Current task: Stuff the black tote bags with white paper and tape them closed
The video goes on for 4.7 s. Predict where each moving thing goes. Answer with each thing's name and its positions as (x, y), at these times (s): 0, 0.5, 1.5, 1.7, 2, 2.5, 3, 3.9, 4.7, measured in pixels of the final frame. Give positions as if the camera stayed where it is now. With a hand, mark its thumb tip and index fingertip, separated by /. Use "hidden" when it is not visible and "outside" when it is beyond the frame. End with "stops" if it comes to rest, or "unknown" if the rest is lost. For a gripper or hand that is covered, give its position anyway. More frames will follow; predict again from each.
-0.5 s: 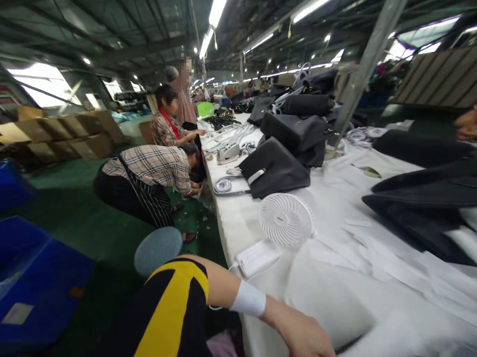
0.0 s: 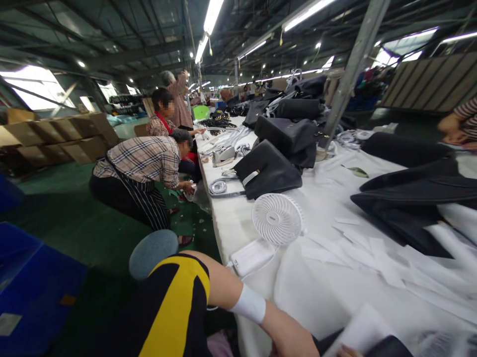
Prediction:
white foam padding sheet: (361, 337) (354, 353) (359, 334) (357, 332) (363, 334) (357, 344) (351, 353) stops

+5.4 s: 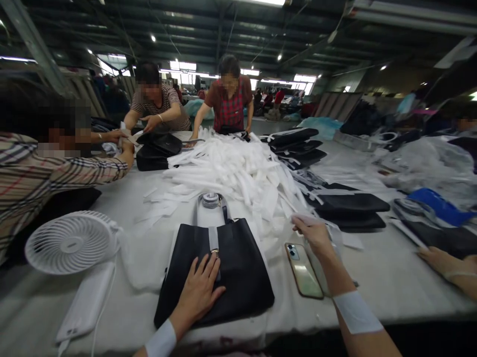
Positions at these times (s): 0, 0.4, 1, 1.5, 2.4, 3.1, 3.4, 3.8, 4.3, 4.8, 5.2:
translucent white paper strip: (302, 222) (311, 220) (274, 230) (239, 240) (236, 254) (226, 257) stops
translucent white paper strip: hidden hidden hidden hidden hidden hidden hidden hidden (123, 259) (139, 237) (122, 233)
left hand: (222, 284)/(222, 259) (222, 284)/(222, 259) (221, 284)/(221, 258) (221, 284)/(219, 258) (180, 259)/(177, 244) (177, 259)/(175, 246) (175, 259)/(175, 246) (175, 259)/(175, 246) (131, 277)/(132, 282) (147, 256)/(140, 262) (134, 234)/(137, 236)
right hand: (291, 218)/(293, 221) (291, 217)/(304, 210) unknown

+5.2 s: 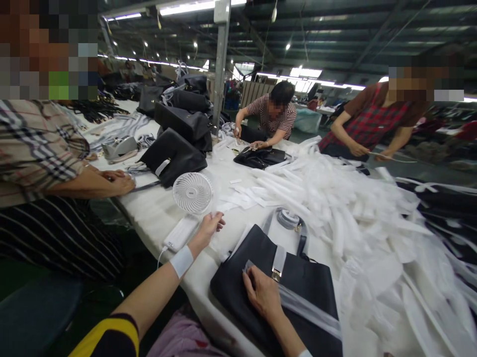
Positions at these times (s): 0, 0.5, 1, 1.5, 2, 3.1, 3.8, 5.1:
translucent white paper strip: (295, 300) (294, 298) (293, 300) (293, 300) (292, 299) hidden (283, 299) (283, 299)
translucent white paper strip: (216, 206) (202, 211) (195, 219) (184, 214) (192, 219) (280, 289) (280, 290) (276, 291)
left hand: (224, 212)/(223, 215) (213, 229)/(211, 226) (216, 232)/(209, 225) (175, 199)/(185, 200) (213, 228)/(212, 228) (261, 274)/(272, 257) (273, 291)/(278, 270) (282, 313)/(284, 277)
right hand: (245, 273)/(248, 279) (245, 273)/(247, 276) (245, 274)/(247, 273) (245, 273)/(248, 272) (245, 274)/(247, 268) unknown

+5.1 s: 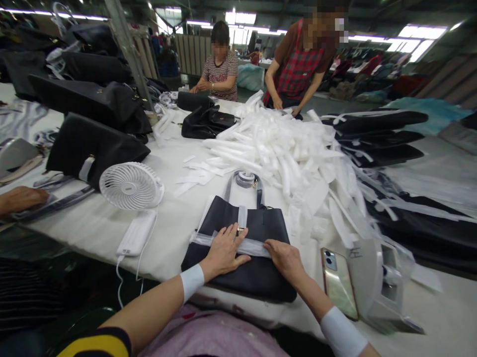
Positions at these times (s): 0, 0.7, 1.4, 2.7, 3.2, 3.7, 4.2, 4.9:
piece of clear tape: hidden hidden hidden hidden hidden (418, 351) (405, 355) (307, 300)
left hand: (250, 258)/(247, 229) (258, 266)/(265, 250) (264, 269)/(269, 251) (268, 277)/(278, 262) stops
right hand: (267, 244)/(265, 245) (268, 245)/(265, 244) (279, 250)/(275, 241) (435, 314)/(414, 314) (416, 311)/(410, 314) outside outside/(400, 356) (313, 300)/(314, 314)

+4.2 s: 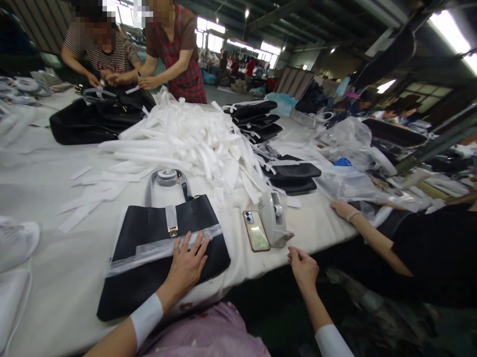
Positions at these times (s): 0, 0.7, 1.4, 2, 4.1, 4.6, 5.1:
black tote bag with gold clasp: (165, 255) (165, 255) (165, 255) (165, 255) (180, 246) (200, 246) (216, 245)
piece of clear tape: (289, 249) (228, 254) (207, 230) (209, 230) hidden hidden hidden
left hand: (204, 255)/(209, 238) (205, 255)/(208, 237) (204, 253)/(207, 235) (206, 254)/(205, 232) (135, 252)/(134, 251) (127, 198)/(126, 204) (142, 190)/(141, 193)
right hand: (291, 248)/(288, 251) (231, 252)/(234, 261) (205, 230)/(213, 232) (204, 230)/(216, 224) unknown

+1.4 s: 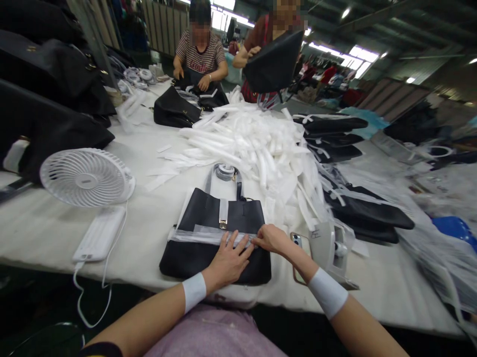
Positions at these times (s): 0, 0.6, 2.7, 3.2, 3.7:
black tote bag with gold clasp: (219, 238) (219, 238) (231, 244) (246, 251) (258, 258)
left hand: (249, 261)/(255, 244) (251, 263)/(255, 241) (193, 232)/(189, 228) (198, 183)/(194, 187) (206, 179)/(203, 180)

